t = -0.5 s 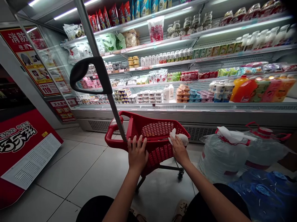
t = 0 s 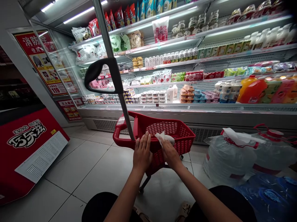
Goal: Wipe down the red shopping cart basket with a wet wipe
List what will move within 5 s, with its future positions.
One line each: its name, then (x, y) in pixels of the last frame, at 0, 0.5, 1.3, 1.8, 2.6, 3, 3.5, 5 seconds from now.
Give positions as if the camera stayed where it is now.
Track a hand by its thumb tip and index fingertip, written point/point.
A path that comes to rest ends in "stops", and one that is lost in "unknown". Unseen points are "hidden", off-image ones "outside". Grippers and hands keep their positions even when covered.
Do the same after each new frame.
red shopping cart: (156, 139) (157, 139) (155, 138) (155, 138) (154, 138) (154, 138) (152, 138) (150, 135)
white wet wipe: (165, 138) (155, 140) (162, 141) (155, 141) (161, 139) (180, 139) (161, 141) (177, 142)
right hand: (162, 148)/(158, 137) (153, 148)/(147, 136) (163, 148)/(156, 136) (155, 148)/(149, 136) (162, 149)/(154, 138) (178, 144)/(171, 135) (161, 148)/(153, 138) (176, 149)/(171, 138)

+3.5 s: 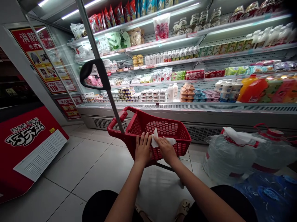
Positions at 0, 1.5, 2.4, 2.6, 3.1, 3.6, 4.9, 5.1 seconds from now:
red shopping cart: (153, 136) (151, 133) (144, 133) (143, 133) (146, 134) (150, 136) (157, 136) (155, 136)
white wet wipe: (162, 140) (178, 141) (167, 147) (166, 148) (162, 154) (178, 137) (178, 154) (176, 143)
left hand: (151, 149)/(152, 136) (155, 147)/(153, 132) (158, 146)/(151, 137) (158, 144)/(150, 135) (153, 145)/(146, 136) (152, 150)/(147, 138) (168, 165)/(166, 148) (169, 166)/(166, 148)
right hand: (162, 147)/(154, 136) (177, 148)/(172, 137) (171, 156)/(162, 146) (167, 158)/(158, 148) (167, 163)/(156, 154) (188, 148)/(180, 137) (184, 166)/(173, 158) (184, 156)/(175, 147)

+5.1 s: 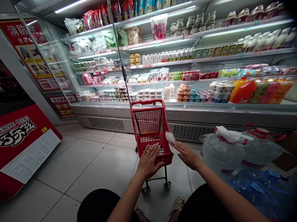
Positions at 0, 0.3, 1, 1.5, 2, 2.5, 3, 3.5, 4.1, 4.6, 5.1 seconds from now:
red shopping cart: (151, 134) (150, 135) (144, 134) (146, 135) (148, 135) (151, 135) (154, 134) (153, 134) (152, 134) stops
white wet wipe: (171, 141) (166, 144) (155, 143) (159, 148) (151, 150) (149, 141) (153, 140) (157, 134) (172, 126) (170, 127) (181, 121)
left hand: (164, 164)/(162, 147) (157, 161)/(156, 145) (153, 163)/(149, 148) (155, 167)/(152, 151) (140, 165)/(139, 151) (149, 156)/(140, 143) (143, 154)/(135, 142) (137, 151)/(130, 140) (148, 151)/(145, 140) (150, 154)/(147, 141) (153, 156)/(149, 142)
right hand: (179, 154)/(171, 145) (172, 160)/(163, 151) (161, 149)/(154, 143) (161, 157)/(154, 152) (158, 160)/(147, 152) (152, 158)/(144, 149) (155, 151)/(148, 141) (161, 142)/(155, 134) (177, 130)/(172, 122) (166, 138)/(160, 130) (174, 131)/(170, 123)

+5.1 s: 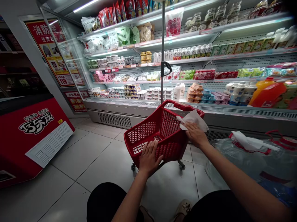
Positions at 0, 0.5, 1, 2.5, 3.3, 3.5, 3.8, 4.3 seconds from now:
white wet wipe: (193, 121) (189, 122) (171, 130) (175, 129) (167, 149) (173, 151) (171, 153) (178, 151)
left hand: (161, 155)/(158, 141) (162, 155)/(158, 141) (162, 154)/(158, 140) (150, 159)/(152, 145) (156, 161)/(156, 147) (151, 157)/(151, 144) (154, 156)/(156, 143) (158, 161)/(158, 145)
right hand: (184, 132)/(180, 123) (184, 132)/(178, 125) (172, 142)/(165, 135) (173, 140)/(169, 133) (171, 170)/(161, 159) (175, 169)/(168, 157) (165, 168)/(159, 154) (182, 164)/(175, 151)

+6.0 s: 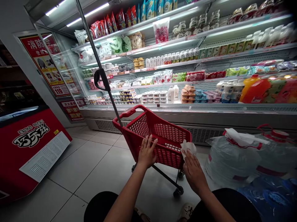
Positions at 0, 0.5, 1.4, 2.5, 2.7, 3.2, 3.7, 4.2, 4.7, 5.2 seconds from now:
red shopping cart: (155, 138) (156, 141) (158, 142) (159, 141) (160, 141) (158, 141) (155, 140) (151, 139) (151, 136) (152, 136)
white wet wipe: (188, 149) (173, 148) (165, 145) (182, 144) (178, 143) (179, 143) (171, 146) (186, 146) (175, 158) (176, 152)
left hand: (155, 154)/(157, 138) (158, 156)/(161, 140) (149, 151)/(152, 136) (151, 153)/(154, 138) (153, 153)/(155, 139) (147, 152)/(151, 138) (157, 154)/(156, 139) (154, 153)/(154, 138) (162, 150)/(155, 139) (169, 163)/(161, 148)
right hand: (185, 165)/(183, 151) (164, 156)/(160, 144) (160, 151)/(155, 141) (176, 151)/(171, 141) (170, 150)/(166, 140) (173, 149)/(169, 142) (164, 153)/(160, 144) (186, 155)/(182, 152) (176, 173)/(166, 162) (177, 164)/(168, 154)

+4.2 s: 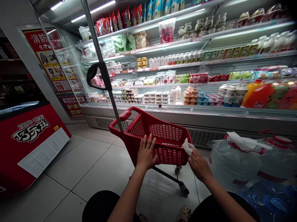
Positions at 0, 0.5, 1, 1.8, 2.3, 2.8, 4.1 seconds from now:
white wet wipe: (188, 147) (177, 159) (179, 153) (173, 152) (171, 150) (164, 149) (159, 146)
left hand: (156, 153)/(156, 138) (164, 150)/(157, 139) (170, 164)/(163, 148) (160, 156)/(153, 146) (150, 157)/(148, 145) (144, 156)/(146, 144) (152, 161)/(144, 147)
right hand: (188, 157)/(184, 154) (178, 175)/(169, 163) (179, 166)/(170, 155) (174, 167)/(165, 156) (182, 162)/(169, 153) (172, 157)/(163, 151) (161, 157)/(152, 148)

